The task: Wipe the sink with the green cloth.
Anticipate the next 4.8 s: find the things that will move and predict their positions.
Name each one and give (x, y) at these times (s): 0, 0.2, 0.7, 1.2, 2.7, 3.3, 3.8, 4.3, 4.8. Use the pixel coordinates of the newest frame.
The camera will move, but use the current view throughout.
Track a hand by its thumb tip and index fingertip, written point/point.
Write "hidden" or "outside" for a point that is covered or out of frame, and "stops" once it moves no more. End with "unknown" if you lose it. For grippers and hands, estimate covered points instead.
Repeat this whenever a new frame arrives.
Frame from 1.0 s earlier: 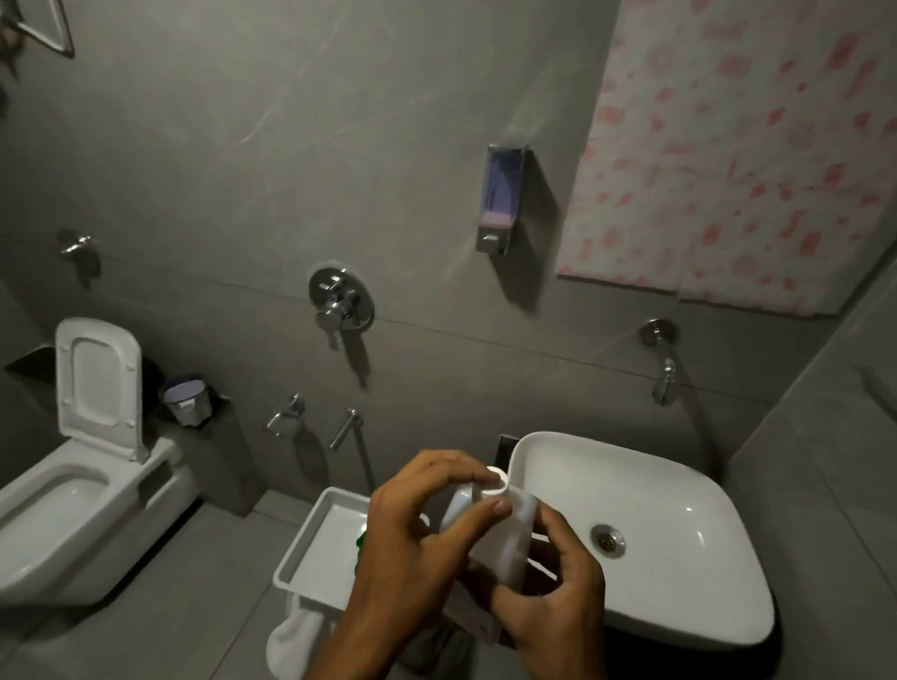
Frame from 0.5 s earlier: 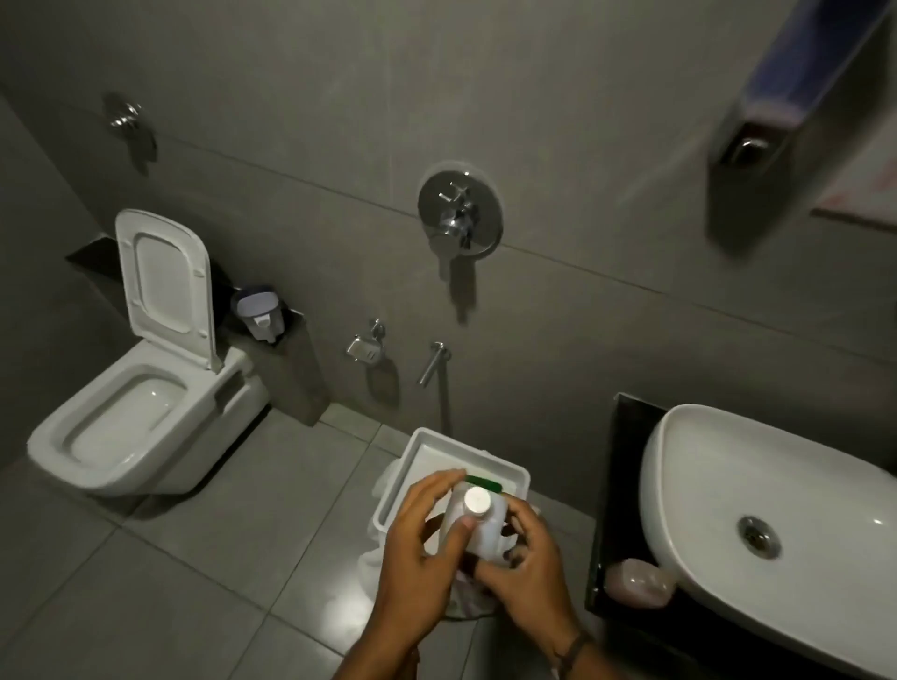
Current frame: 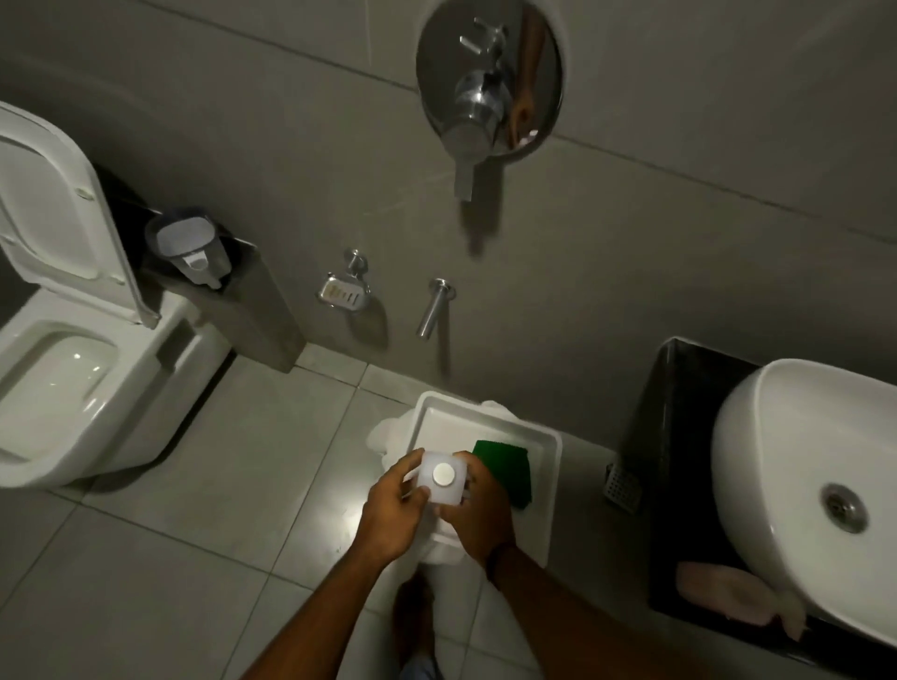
green cloth: (505, 470) (505, 470) (505, 470) (491, 464) outside outside outside outside outside
left hand: (425, 489)/(420, 456) (422, 487)/(416, 456) (431, 479)/(409, 455) (491, 583)/(489, 502) outside/(847, 582) outside outside outside outside
right hand: (433, 500)/(443, 467) (429, 490)/(442, 465) (420, 503)/(439, 459) (493, 499)/(499, 446) outside outside outside outside outside/(839, 662)

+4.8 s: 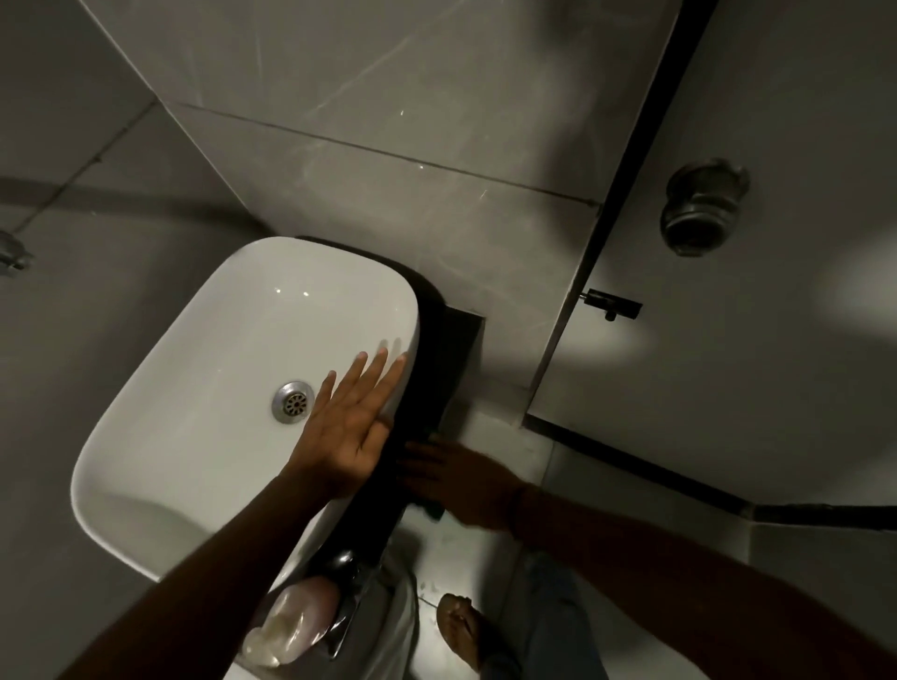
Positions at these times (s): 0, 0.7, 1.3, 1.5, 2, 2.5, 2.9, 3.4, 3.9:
green cloth: (423, 491) (390, 522) (430, 406) (448, 387) (451, 348) (446, 345) (438, 420) (434, 630) outside
left hand: (381, 421)/(397, 359) (384, 420)/(396, 360) (383, 417)/(396, 358) (383, 417)/(393, 359) (386, 417)/(395, 358) (386, 416)/(392, 359) (394, 415)/(389, 356) outside/(413, 677) outside
right hand: (442, 489)/(403, 471) (397, 522)/(370, 499) (437, 433)/(413, 414) (467, 387)/(442, 375) (467, 362)/(438, 339) (465, 352)/(435, 333) (456, 420)/(430, 426) (455, 635)/(408, 626) outside

